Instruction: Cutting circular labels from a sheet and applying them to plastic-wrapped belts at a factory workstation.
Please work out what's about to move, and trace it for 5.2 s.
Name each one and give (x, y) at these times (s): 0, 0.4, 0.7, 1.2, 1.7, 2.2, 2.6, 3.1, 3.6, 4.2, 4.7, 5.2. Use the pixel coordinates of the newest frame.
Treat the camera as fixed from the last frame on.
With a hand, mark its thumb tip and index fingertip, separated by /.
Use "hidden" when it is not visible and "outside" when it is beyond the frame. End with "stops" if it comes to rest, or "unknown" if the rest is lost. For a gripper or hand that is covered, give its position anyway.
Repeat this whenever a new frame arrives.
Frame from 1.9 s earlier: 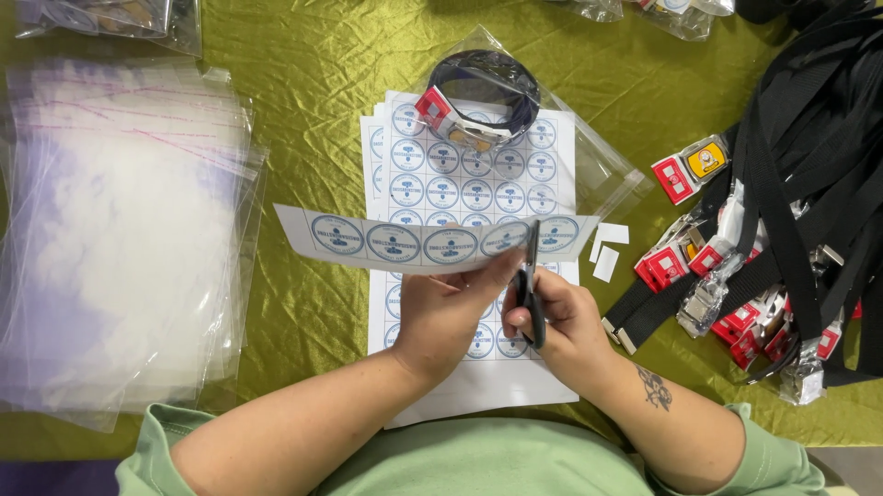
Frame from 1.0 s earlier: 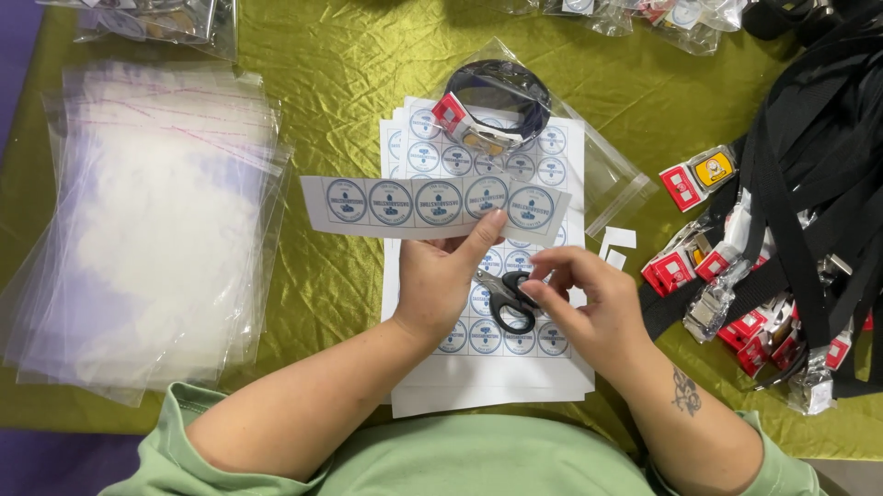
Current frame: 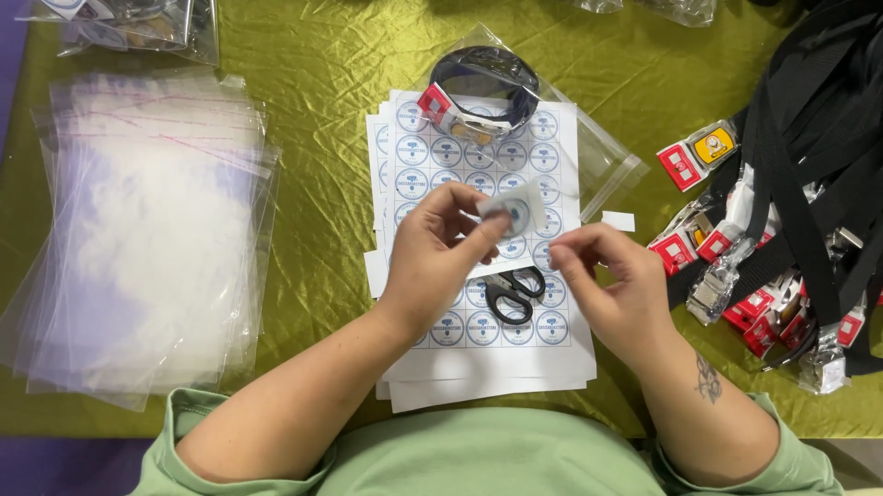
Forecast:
black-handled scissors: (505, 289) (521, 287) (524, 305) (538, 266) (517, 284) (511, 280) (516, 279) (523, 289) stops
single square label with blue circle: (512, 215) (467, 178) (465, 175) (474, 182) (469, 184) (462, 181) (463, 186) (483, 213) (495, 224) stops
left hand: (503, 222)/(494, 218) (460, 184)/(454, 177) (460, 185)/(451, 178) (478, 191)/(478, 187) (469, 197)/(468, 189) (463, 196)/(457, 192) (463, 198)/(459, 192) (477, 220)/(477, 207) (497, 234)/(491, 223) (502, 233)/(498, 227) stops
right hand: (554, 248)/(553, 246) (539, 304)/(547, 285) (554, 323)/(550, 300) (519, 306)/(518, 278) (511, 326)/(496, 291) (499, 315)/(491, 289) (506, 318)/(493, 288) (521, 335)/(499, 293) (532, 338)/(503, 291) (526, 333)/(503, 285) stops

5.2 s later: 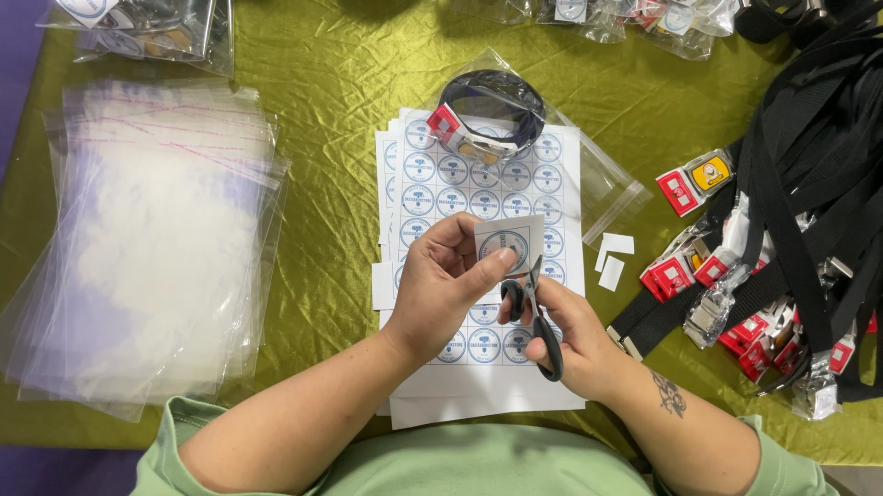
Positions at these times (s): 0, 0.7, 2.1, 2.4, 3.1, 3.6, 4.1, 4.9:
single square label with blue circle: (508, 248) (509, 250) (506, 251) (505, 249) (495, 257) (494, 256) (492, 257) (499, 262)
right hand: (528, 355)/(505, 310) (530, 360)/(506, 311) (525, 348)/(509, 318) (519, 342)/(509, 318) (514, 339)/(513, 327) stops

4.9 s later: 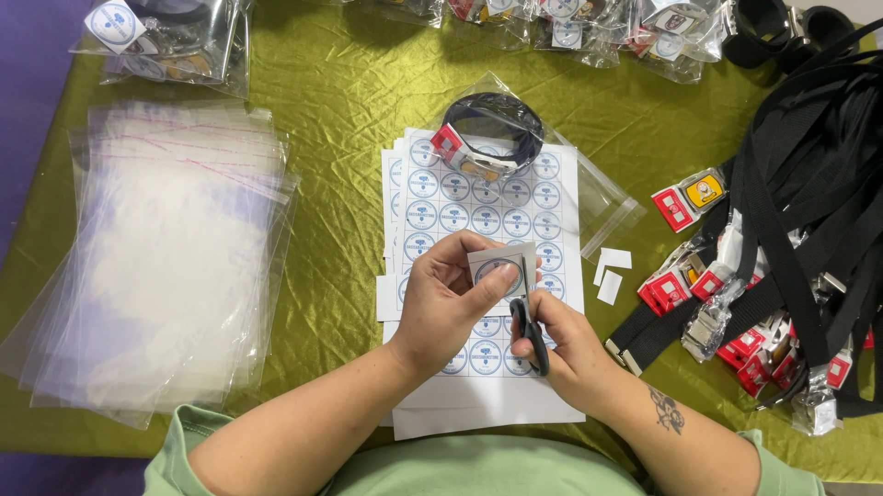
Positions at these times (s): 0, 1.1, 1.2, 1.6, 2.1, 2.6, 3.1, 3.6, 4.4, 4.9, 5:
black-handled scissors: (528, 317) (531, 314) (531, 313) (527, 311) (534, 315) (596, 297) (595, 294) (547, 336) stops
single square label with blue circle: (501, 273) (504, 276) (504, 276) (497, 267) (482, 239) (511, 275) (540, 273) (496, 246) (516, 264) stops
left hand: (510, 269)/(498, 269) (514, 275)/(508, 270) (516, 275)/(507, 270) (506, 263)/(498, 257) (493, 241)/(486, 249) (528, 283)/(523, 271) (542, 287)/(533, 288) (498, 260)/(481, 272) (518, 279)/(496, 288) stops
right hand: (516, 342)/(519, 337) (517, 337)/(523, 334) (517, 337)/(524, 334) (512, 335)/(523, 333) (519, 341)/(525, 335) (543, 313)/(557, 293) (545, 298)/(560, 295) (560, 372)/(524, 356) stops

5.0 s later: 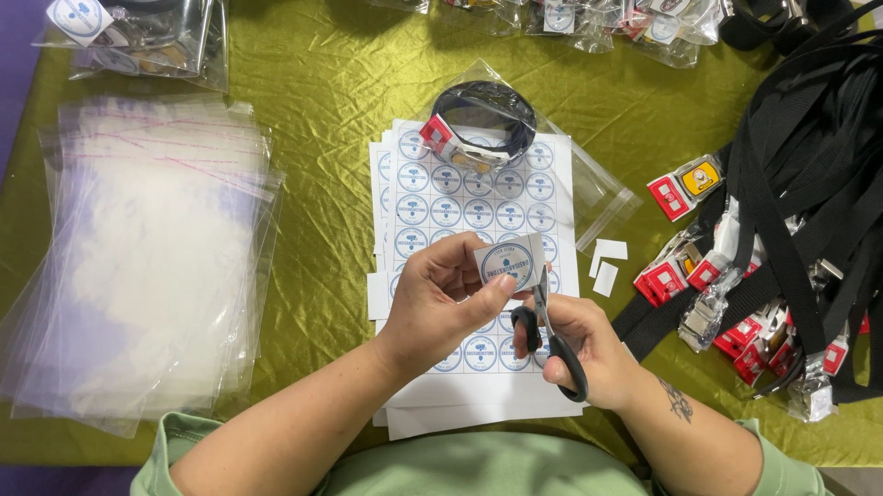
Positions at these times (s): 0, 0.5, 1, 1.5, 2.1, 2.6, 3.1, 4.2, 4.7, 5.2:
black-handled scissors: (544, 331) (542, 329) (534, 328) stops
single square label with blue circle: (509, 263) (508, 265) (497, 269) (495, 270) (485, 275) (489, 281) (490, 282) (496, 284) stops
left hand: (512, 283)/(492, 287) (511, 281)/(495, 286) (509, 276)/(500, 277) (507, 275)/(495, 280) (502, 272)/(493, 267) (506, 275)/(499, 275) (506, 276)/(497, 277) (514, 282)/(508, 282) stops
right hand: (555, 370)/(521, 349) (550, 368)/(515, 334) (535, 366)/(520, 354) (529, 364)/(520, 353) (517, 360)/(518, 355) (519, 363)/(521, 353) (515, 360)/(520, 352) (520, 360)/(521, 350) (526, 362)/(520, 348) (532, 362)/(517, 344)

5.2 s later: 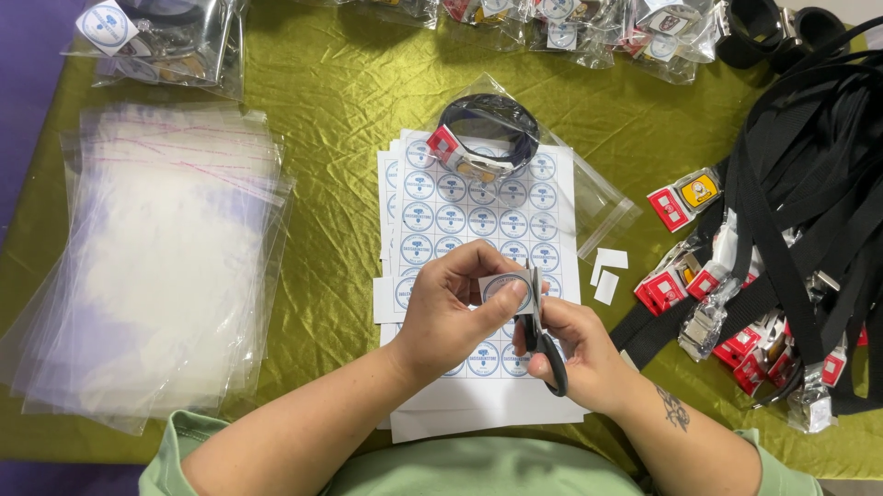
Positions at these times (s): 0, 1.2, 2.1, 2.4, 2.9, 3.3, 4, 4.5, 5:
black-handled scissors: (537, 328) (539, 315) (502, 318) stops
single square label with blue circle: (506, 292) (500, 285) (435, 206) (437, 209) (426, 205) (428, 208) (486, 215) (658, 263) (570, 201)
left hand: (522, 287)/(518, 288) (516, 279)/(510, 277) (398, 196)/(432, 177) (373, 193)/(438, 182) (354, 186)/(421, 177) (358, 185)/(421, 185) (472, 216)/(484, 194) (443, 188)/(442, 151) (452, 210)/(436, 141)
right hand: (536, 364)/(521, 348) (529, 346)/(528, 342) (593, 352)/(577, 337) outside outside outside (502, 276)/(512, 239) (661, 281)/(671, 282) (586, 217)/(581, 206)

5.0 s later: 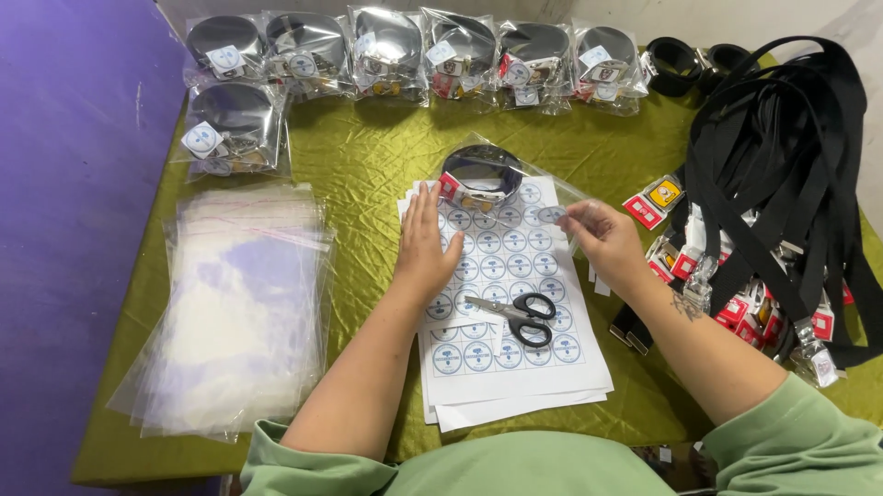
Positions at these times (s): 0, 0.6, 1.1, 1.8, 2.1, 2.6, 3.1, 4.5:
single square label with blue circle: (550, 215) (500, 210) (515, 217) (479, 216) (473, 213) (478, 213) (466, 215) (458, 220)
coiled belt in clear plastic bag: (483, 178) (483, 183) (491, 197) stops
left hand: (459, 236)/(439, 186) (459, 233)/(440, 189) (475, 234)/(456, 195) (469, 232)/(456, 198) (471, 232)/(456, 199) (472, 231)/(458, 201) (475, 233)/(457, 201) (478, 237)/(456, 195)
right hand: (565, 225)/(560, 217) (507, 205)/(508, 200) (522, 214)/(522, 213) (501, 219)/(488, 212) (495, 217)/(486, 209) (516, 213)/(494, 207) (509, 211)/(484, 215) (501, 219)/(473, 220)

